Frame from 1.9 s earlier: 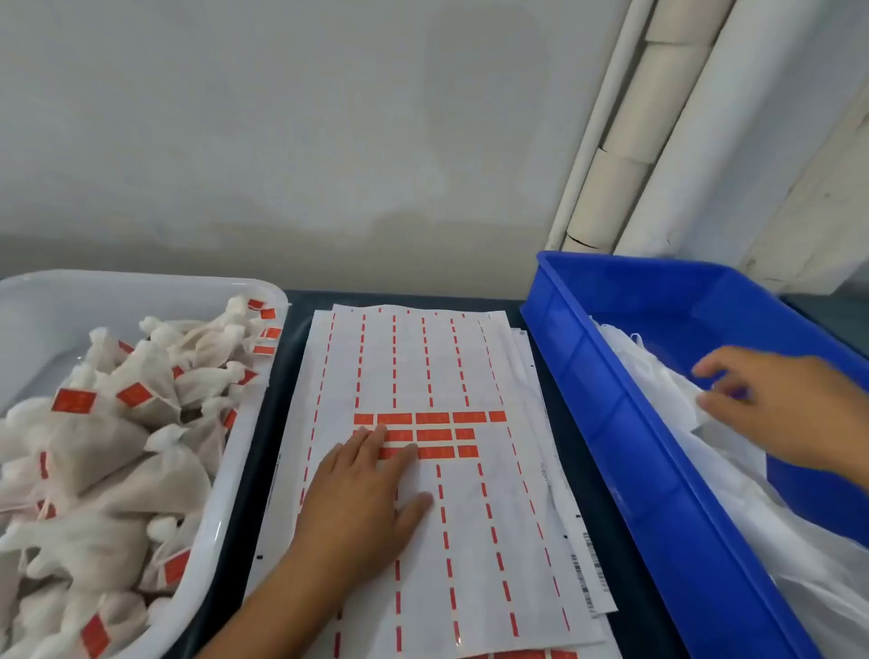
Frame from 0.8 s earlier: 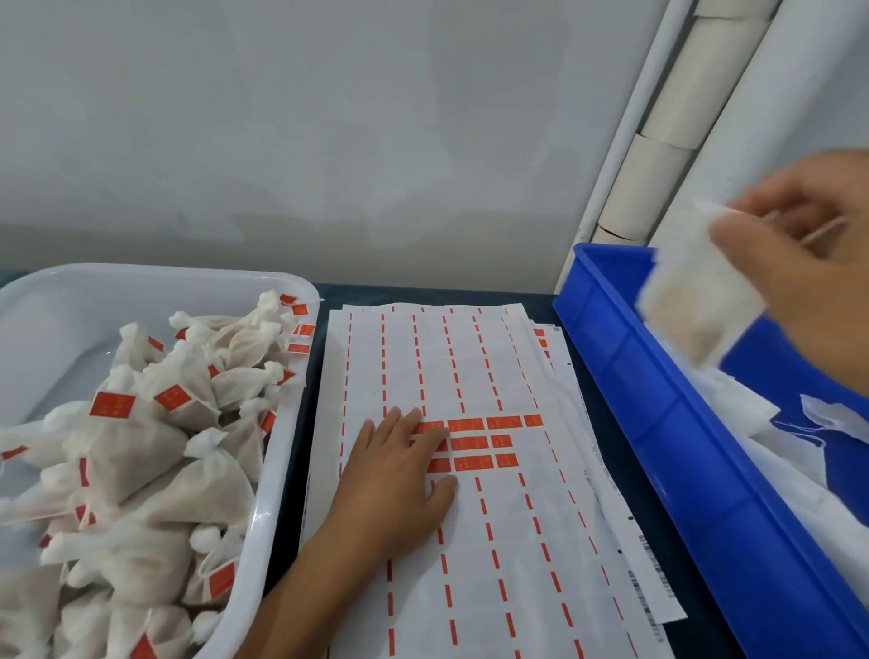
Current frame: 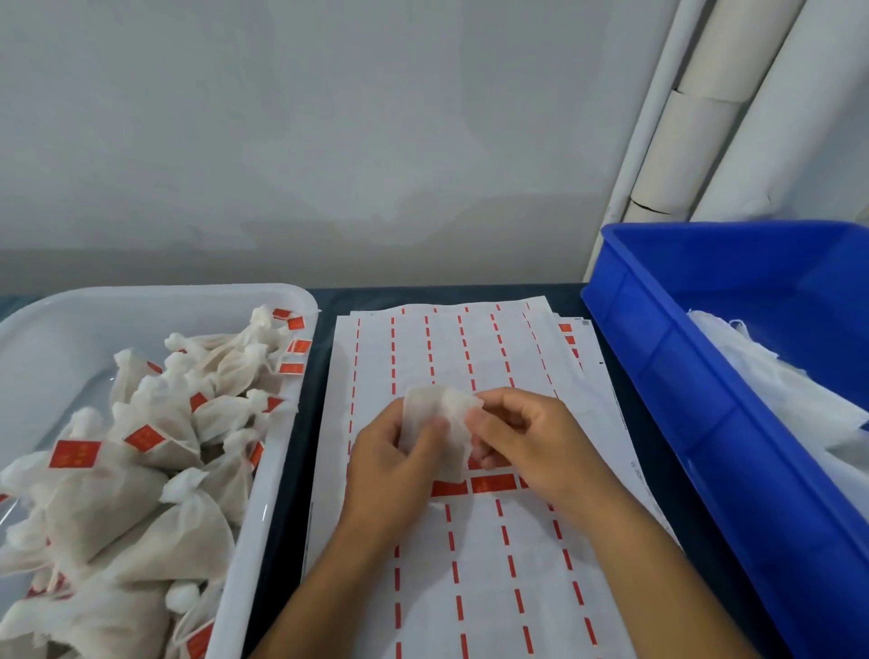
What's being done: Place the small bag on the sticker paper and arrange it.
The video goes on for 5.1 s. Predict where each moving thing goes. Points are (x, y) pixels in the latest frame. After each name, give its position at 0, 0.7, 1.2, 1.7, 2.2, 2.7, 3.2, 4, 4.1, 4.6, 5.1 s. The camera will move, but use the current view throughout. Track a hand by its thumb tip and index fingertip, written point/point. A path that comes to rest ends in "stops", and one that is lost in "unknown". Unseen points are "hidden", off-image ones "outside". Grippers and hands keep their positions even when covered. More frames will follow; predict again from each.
small white drawstring bag: (441, 427) (442, 449) (432, 469) (477, 493) (472, 469) (472, 466) (434, 434) (464, 449) (465, 452) (489, 486) (469, 494)
left hand: (441, 409)/(441, 403) (454, 431)/(431, 407) (461, 453)/(467, 460) (519, 514)/(489, 470) (505, 485)/(482, 430) (463, 440)/(512, 489) (430, 424)/(462, 438) (499, 479)/(477, 502) (492, 469)/(478, 498) (464, 463)/(486, 510) (442, 443)/(462, 496)
right hand: (469, 407)/(463, 410) (471, 414)/(465, 423) (449, 445)/(445, 443) (502, 408)/(479, 417) (568, 390)/(537, 395) (524, 423)/(495, 435) (465, 459)/(454, 476) (485, 445)/(472, 450) (474, 457)/(462, 460) (475, 458)/(469, 448) (471, 477)/(455, 460)

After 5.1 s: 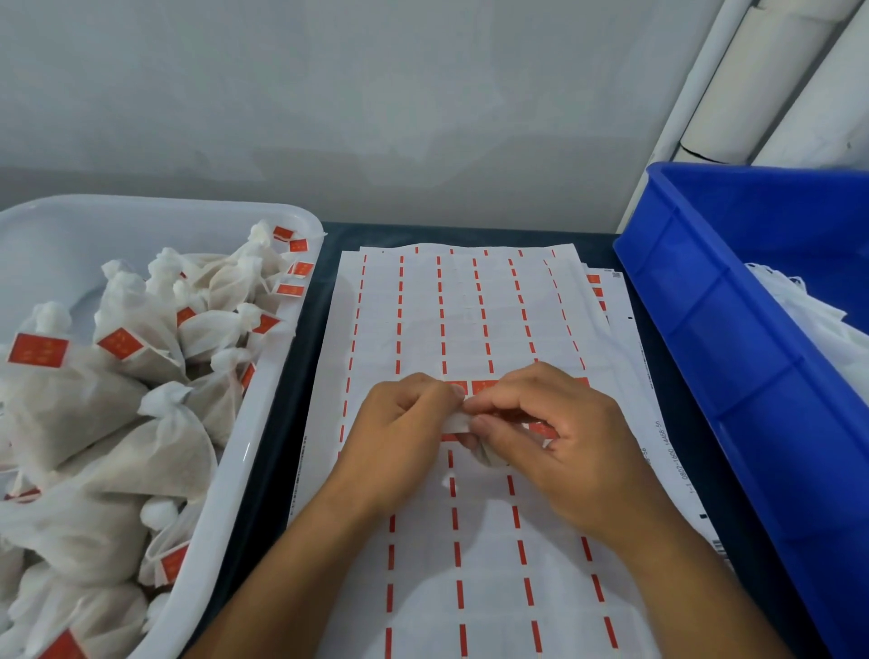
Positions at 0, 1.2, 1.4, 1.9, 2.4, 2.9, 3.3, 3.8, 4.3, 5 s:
small white drawstring bag: (478, 438) (499, 413) (500, 417) (497, 432) (505, 428) (500, 422) (477, 411) (496, 421) (531, 402) (544, 386)
left hand: (451, 383)/(470, 438) (496, 397)/(504, 394) (492, 389)/(490, 391) (491, 393)/(485, 402) (484, 397)/(493, 388) (477, 383)/(481, 393) (443, 371)/(463, 389) (422, 347)/(437, 367) (376, 374)/(352, 326) (421, 410)/(352, 318)
right hand: (482, 419)/(465, 400) (507, 380)/(490, 380) (507, 378)/(489, 379) (503, 391)/(473, 393) (502, 389)/(475, 398) (497, 377)/(483, 393) (464, 423)/(480, 400) (456, 427)/(476, 411) (526, 363)/(534, 371) (537, 359)/(555, 353)

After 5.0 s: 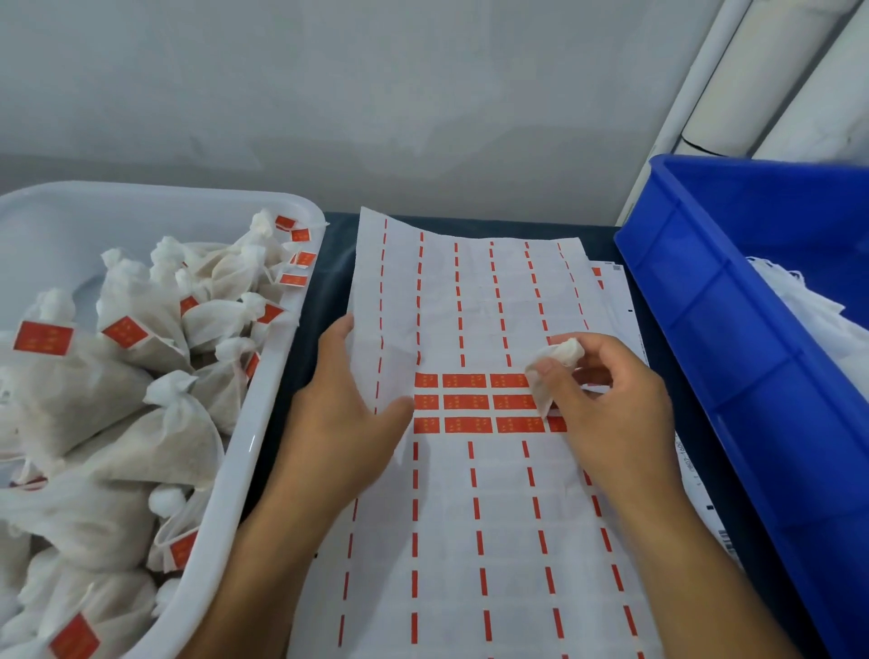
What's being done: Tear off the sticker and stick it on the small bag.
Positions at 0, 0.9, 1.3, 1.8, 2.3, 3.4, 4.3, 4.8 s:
small white drawstring bag: (547, 376) (601, 370) (601, 370) (601, 370) (601, 370) (618, 373) (490, 381) (511, 394)
white sheet of red stickers: (492, 419) (518, 397) (520, 399) (520, 401) (514, 402) (506, 412) stops
red sticker: (441, 425) (441, 425) (467, 410) (474, 413) hidden (703, 290) (526, 382) (549, 376)
left hand: (425, 400)/(355, 308) (441, 404)/(415, 362) (446, 401)/(432, 364) (453, 400)/(439, 358) (447, 401)/(390, 331) (614, 373)/(617, 332) (502, 383)/(492, 382) (504, 402)/(506, 386)
right hand: (540, 349)/(558, 344) (444, 425)/(466, 412) (447, 428)/(452, 397) (456, 418)/(453, 408) (474, 392)/(479, 407) (682, 304)/(710, 285) (523, 382)/(506, 373) (537, 374)/(527, 367)

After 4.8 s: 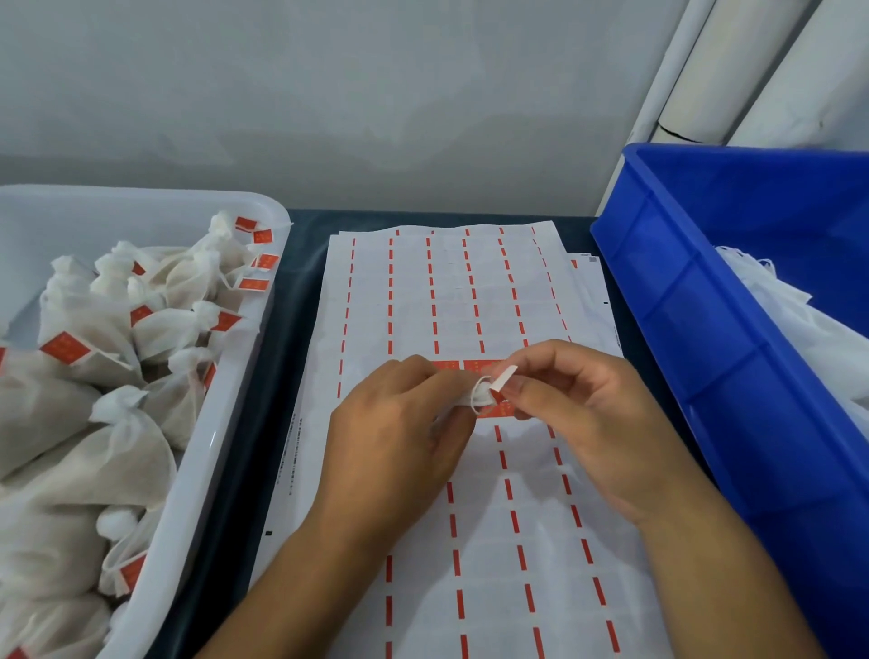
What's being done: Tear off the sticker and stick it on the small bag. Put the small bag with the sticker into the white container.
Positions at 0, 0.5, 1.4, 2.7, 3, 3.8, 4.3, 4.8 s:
small white drawstring bag: (475, 397) (476, 428) (443, 421) (453, 391) (417, 384) (453, 396) (473, 458) (481, 447)
red sticker: (502, 382) (527, 350) (583, 409) (611, 407) stops
left hand: (474, 403)/(475, 386) (488, 393)/(489, 396) (450, 366)/(458, 350) (445, 370)/(502, 394) (427, 353)/(472, 368) (482, 430)/(466, 449) (486, 418)/(514, 471) (443, 384)/(469, 447)
right hand: (502, 376)/(491, 369) (531, 354)/(516, 348) (584, 385)/(589, 382) (453, 411)/(453, 431) (436, 444)/(441, 465) (481, 376)/(485, 405) (461, 400)/(452, 408) (465, 426)/(468, 404)

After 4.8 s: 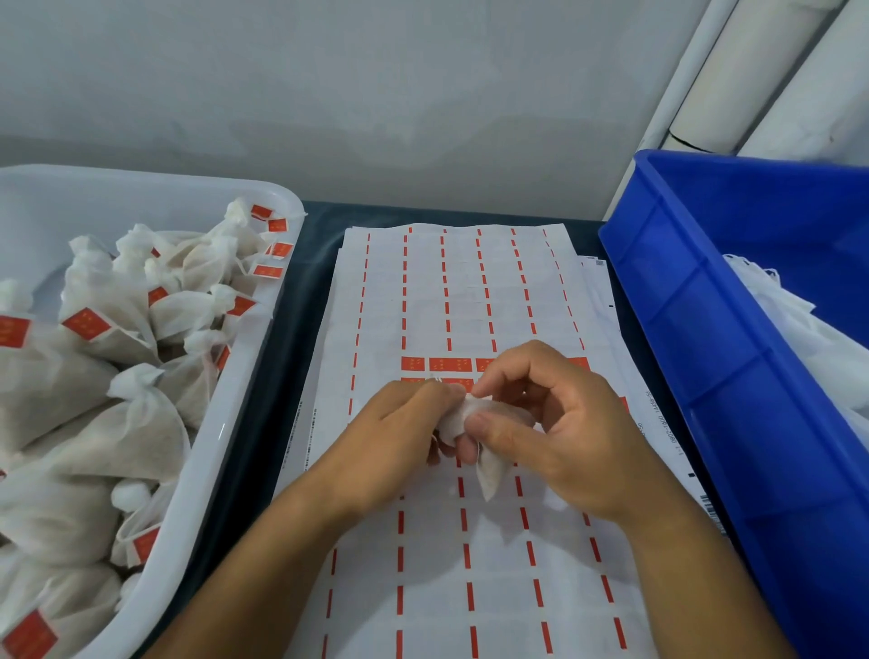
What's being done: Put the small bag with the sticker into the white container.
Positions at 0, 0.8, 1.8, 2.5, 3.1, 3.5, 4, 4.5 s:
small white drawstring bag: (489, 438) (498, 435) (507, 408) (488, 401) (492, 430) (488, 425) (492, 421) (489, 418)
left hand: (450, 378)/(473, 440) (442, 366)/(488, 442) (477, 394)/(488, 403) (478, 368)/(483, 383) (481, 380)/(492, 406) (479, 377)/(465, 364) (472, 391)/(471, 370) (481, 390)/(469, 394)
right hand: (472, 418)/(475, 396) (482, 444)/(457, 410) (515, 365)/(501, 371) (494, 363)/(484, 360) (495, 360)/(453, 365) (487, 358)/(459, 385) (491, 359)/(469, 383) (487, 368)/(475, 400)

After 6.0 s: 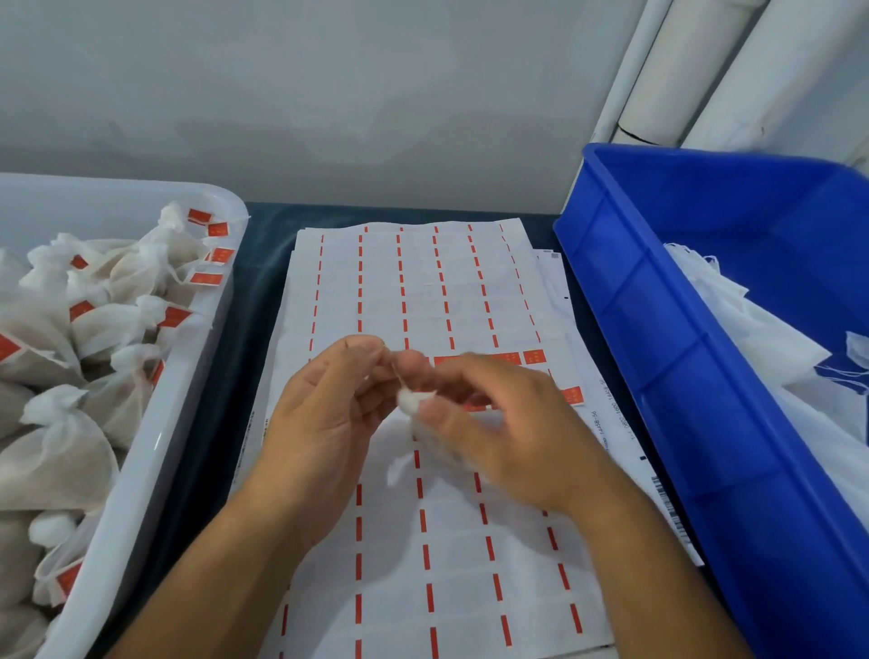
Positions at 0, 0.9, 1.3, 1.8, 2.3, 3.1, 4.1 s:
small white drawstring bag: (424, 419) (393, 457) (395, 458) (404, 456) (406, 459) (403, 465) (408, 466)
red sticker: (572, 395) (547, 403) (549, 405) (550, 404) (549, 403) (555, 405) (569, 396)
left hand: (378, 342)/(420, 365) (410, 371)/(415, 338) (409, 373)/(412, 342) (406, 377)/(413, 353) (402, 378)/(411, 355) (419, 384)/(418, 350) (421, 389)/(418, 357)
right hand: (423, 385)/(422, 385) (553, 395)/(568, 395) (562, 391)/(566, 379) (557, 395)/(563, 397) (523, 395)/(548, 397) (532, 397)/(554, 392) (583, 387)/(578, 406)

